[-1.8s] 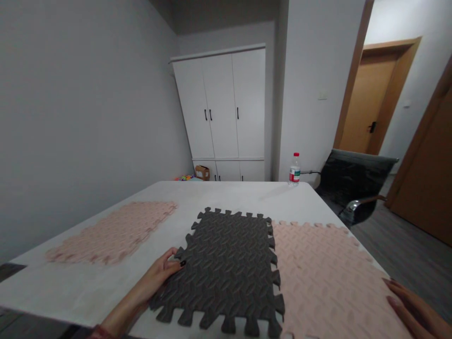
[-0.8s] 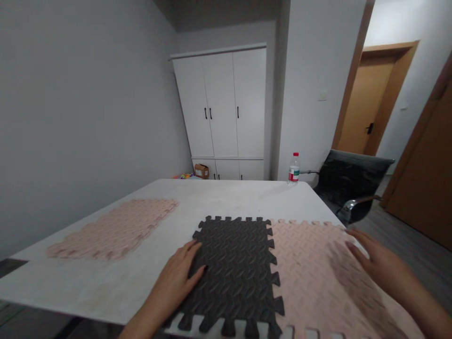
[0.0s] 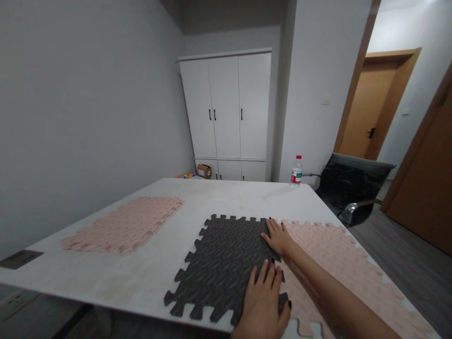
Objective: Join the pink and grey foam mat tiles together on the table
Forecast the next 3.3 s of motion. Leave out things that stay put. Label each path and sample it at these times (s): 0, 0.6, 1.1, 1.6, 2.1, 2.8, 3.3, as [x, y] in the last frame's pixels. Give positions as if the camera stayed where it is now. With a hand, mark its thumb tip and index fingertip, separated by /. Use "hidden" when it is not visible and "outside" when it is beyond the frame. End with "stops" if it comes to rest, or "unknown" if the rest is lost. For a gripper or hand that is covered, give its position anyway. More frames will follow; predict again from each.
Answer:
pink foam mat tile: [130, 222] [130, 222] [127, 222] [200, 176] [295, 203] stops
left hand: [292, 307]/[284, 270] [226, 269]/[233, 252] [133, 242]/[127, 251] [171, 191]/[172, 190] [280, 218]/[278, 213] [280, 216]/[280, 210] [282, 220]/[292, 216]
right hand: [261, 233]/[267, 220] [262, 234]/[266, 222] [260, 234]/[265, 222] [280, 209]/[273, 208] [330, 211]/[331, 209] [330, 216]/[329, 213] [297, 211]/[303, 204]

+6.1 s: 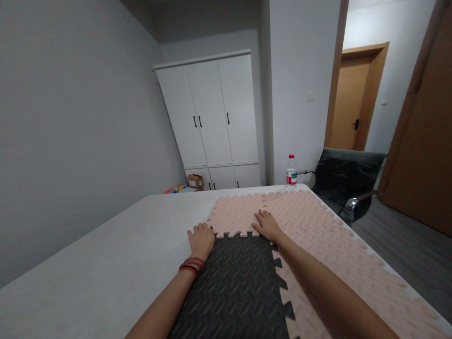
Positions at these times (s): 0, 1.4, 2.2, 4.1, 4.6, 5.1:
left hand: [212, 229]/[208, 229] [222, 231]/[207, 226] [264, 203]/[262, 197] [276, 225]/[275, 214] [241, 229]/[241, 217] [244, 233]/[240, 217]
right hand: [253, 225]/[255, 215] [326, 214]/[329, 216] [323, 215]/[328, 213] unknown

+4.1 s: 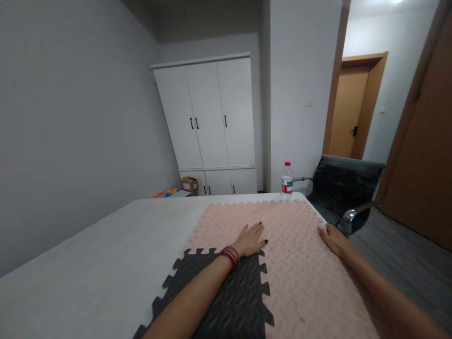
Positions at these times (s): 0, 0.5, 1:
left hand: [267, 242]/[267, 229] [228, 246]/[229, 231] [231, 250]/[229, 230]

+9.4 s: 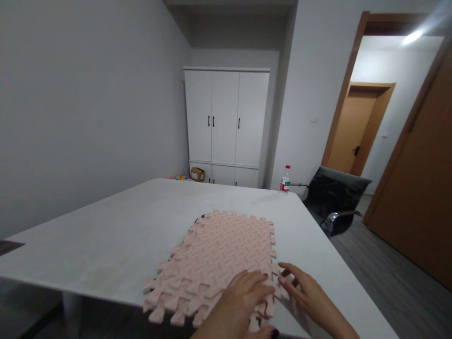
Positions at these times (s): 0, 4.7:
pink foam mat tile: [222, 254] [295, 261]
right hand: [283, 278]/[280, 266] [342, 281]/[340, 266]

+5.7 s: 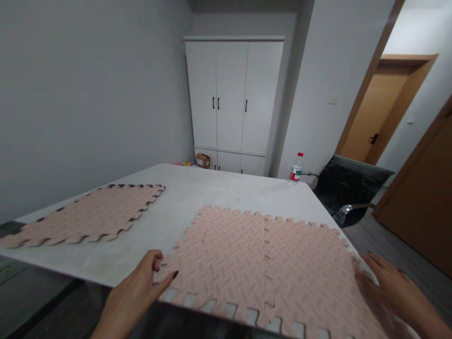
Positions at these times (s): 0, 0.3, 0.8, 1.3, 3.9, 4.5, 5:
pink foam mat tile: [95, 213] [95, 213] [95, 213] [95, 213] [295, 203] [292, 202] [291, 200]
left hand: [174, 270]/[162, 261] [171, 273]/[169, 254] [238, 304]/[248, 277] [270, 321]/[272, 298] [278, 213]/[270, 207] [276, 210]/[271, 209] [279, 215]/[289, 214]
right hand: [354, 268]/[353, 253] [269, 221]/[273, 206] [254, 229]/[261, 218] [251, 240]/[258, 227] [319, 207]/[322, 212] [319, 209]/[319, 212] [297, 211]/[300, 203]

